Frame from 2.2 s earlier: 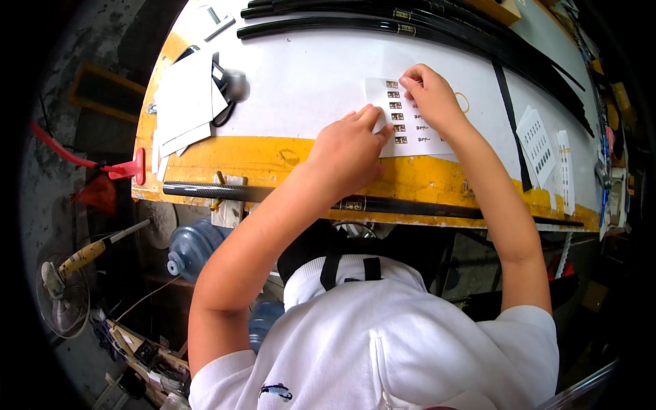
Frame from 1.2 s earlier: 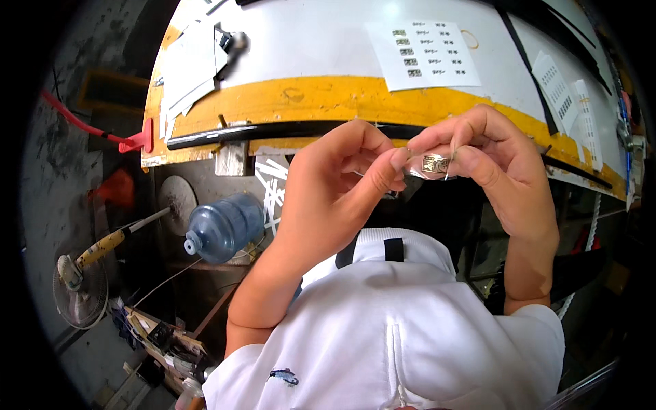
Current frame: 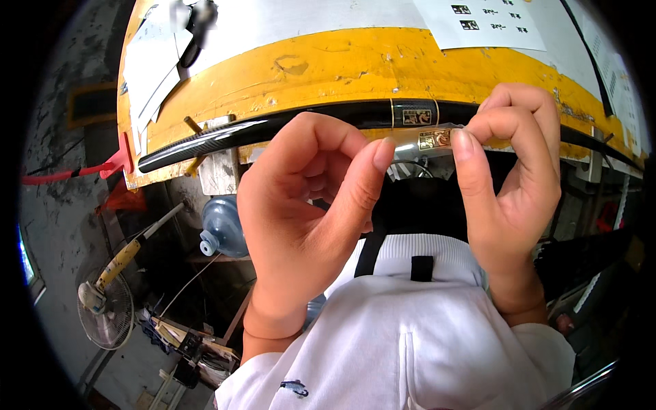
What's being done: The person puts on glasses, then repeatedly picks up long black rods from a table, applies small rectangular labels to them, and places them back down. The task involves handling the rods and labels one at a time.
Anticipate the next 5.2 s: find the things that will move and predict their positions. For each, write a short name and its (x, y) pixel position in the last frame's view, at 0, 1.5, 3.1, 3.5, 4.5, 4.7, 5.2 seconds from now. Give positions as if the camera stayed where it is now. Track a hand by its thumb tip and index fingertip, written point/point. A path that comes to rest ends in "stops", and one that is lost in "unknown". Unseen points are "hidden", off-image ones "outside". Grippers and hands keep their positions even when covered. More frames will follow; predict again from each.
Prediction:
small gold label on clear film: (433, 139) (444, 174) (418, 123) stops
left hand: (389, 143)/(367, 158) (339, 258)/(290, 96) (377, 130)/(361, 153) (378, 130)/(362, 154) (377, 137)/(359, 157) (376, 133)/(357, 155) (369, 129)/(356, 152)
right hand: (459, 142)/(470, 142) (473, 183)/(483, 176) (455, 132)/(460, 126) (454, 130)/(458, 124) (456, 137)/(461, 128) (467, 139)/(472, 123) (440, 175)/(429, 89)

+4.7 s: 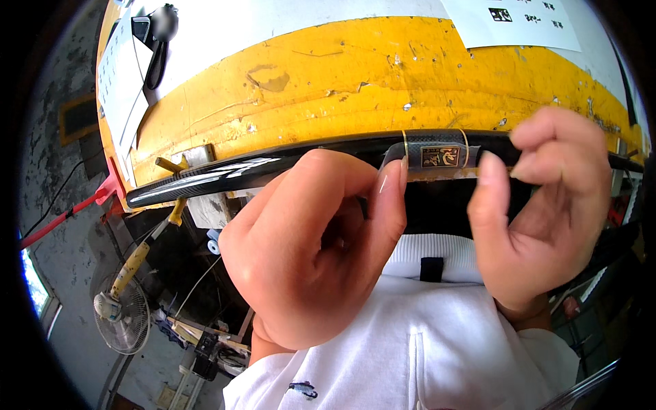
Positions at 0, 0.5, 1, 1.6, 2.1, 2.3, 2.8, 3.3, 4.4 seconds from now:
long black rod with gold band: (433, 146) (433, 146) (447, 147) (590, 246) (591, 272) (602, 241) (588, 271) (587, 262) hidden
small gold label on clear film: (439, 157) (435, 154) (432, 149) (575, 259) (581, 279) (581, 256) hidden hidden hidden
left hand: (385, 166)/(361, 200) (376, 161)/(360, 195) (368, 155)/(336, 177) (496, 294)/(511, 259) (500, 303)/(517, 280) (524, 291)/(538, 277) (518, 267)/(535, 251) (523, 264)/(539, 249) (471, 231)/(479, 213)
right hand: (496, 172)/(507, 164) (458, 201)/(455, 110) (545, 158)/(545, 120) (553, 278)/(549, 263) (616, 277)/(630, 235) (548, 298)/(557, 274) (582, 268)/(584, 273) (581, 257)/(584, 265) unknown

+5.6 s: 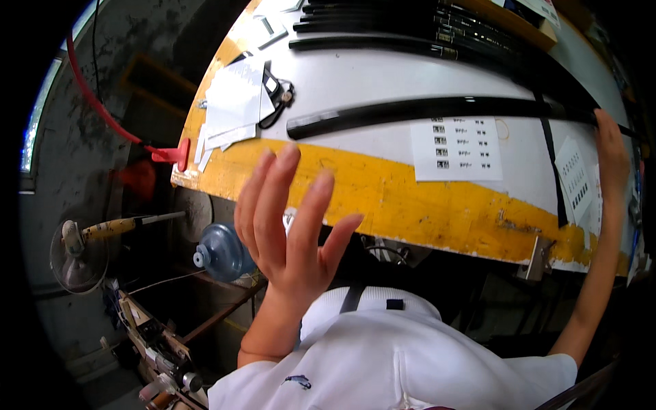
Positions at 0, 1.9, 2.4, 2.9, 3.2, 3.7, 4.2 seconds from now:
long black rod with gold band: (472, 107) (405, 294) (386, 286) (393, 273) (400, 266) (401, 249) (396, 223)
left hand: (361, 217)/(324, 174) (304, 280)/(297, 292) (299, 272)/(288, 280) (284, 252)/(268, 243) (310, 258)/(302, 243) (319, 245)/(310, 211) (316, 218)/(315, 191)

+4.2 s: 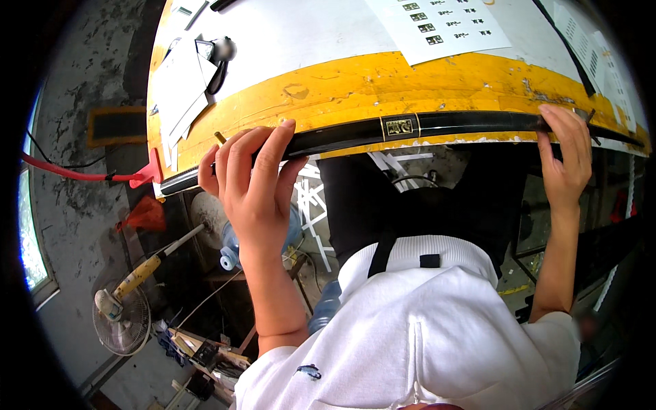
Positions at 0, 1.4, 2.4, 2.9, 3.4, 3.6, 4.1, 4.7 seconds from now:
long black rod with gold band: (408, 126) (421, 116) stops
small gold label on clear film: outside outside outside outside outside outside outside (492, 184)
left hand: (306, 158)/(289, 124) (399, 74)/(413, 37) unknown
right hand: (545, 129)/(543, 108) (426, 10)/outside (418, 6)/outside (419, 6)/outside outside outside outside (512, 163)/(522, 157)

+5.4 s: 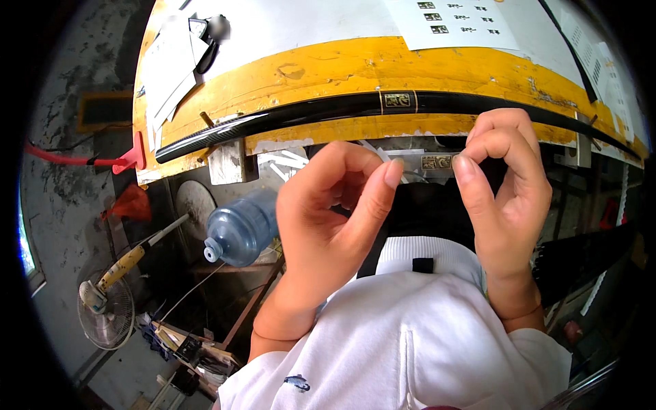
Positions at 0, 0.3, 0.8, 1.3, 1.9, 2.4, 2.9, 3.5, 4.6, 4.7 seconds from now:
long black rod with gold band: (405, 101) (405, 101) (405, 101) (405, 101) (405, 101) (405, 101) (405, 101) (529, 167) (603, 214) (605, 221)
small gold label on clear film: (436, 162) (405, 106) (398, 105) (398, 106) (397, 106) (398, 108) (401, 114) (531, 180) (607, 219) (615, 224)
left hand: (396, 166)/(380, 183) (370, 114)/(356, 139) (360, 121)/(346, 134) (361, 123)/(349, 134) (360, 123)/(347, 134) (358, 122)/(347, 135) (358, 120)/(344, 135) (402, 219)/(400, 167) (500, 278)/(524, 232) (498, 273)/(521, 231)
right hand: (458, 162)/(466, 163) (432, 114)/(443, 115) (430, 118)/(432, 116) (426, 121)/(432, 115) (429, 122)/(432, 116) (439, 150)/(413, 107) (415, 168)/(380, 106) (587, 152)/(624, 129) (573, 215)/(578, 206) (584, 218)/(588, 210)

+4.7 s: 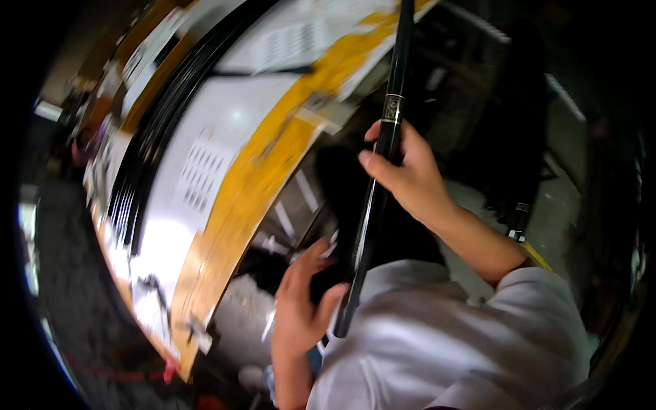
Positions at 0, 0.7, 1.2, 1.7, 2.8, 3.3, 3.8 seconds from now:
long black rod with gold band: (391, 121) (527, 126) (533, 130) hidden hidden hidden hidden
long black rod with gold band: hidden hidden hidden (165, 132) (172, 133) (140, 160) (206, 260)
left hand: (347, 280)/(326, 244) (349, 256)/(345, 239) (351, 252)/(344, 235) (344, 252)/(333, 235) (246, 287)/(234, 278) (185, 285)/(166, 277) (207, 300)/(185, 286)
right hand: (365, 161)/(373, 143) (518, 132)/(532, 128) (525, 132)/(540, 129) (520, 91)/(530, 88) (218, 57)/(202, 60) (249, 20)/(219, 28) (331, 87)/(298, 88)

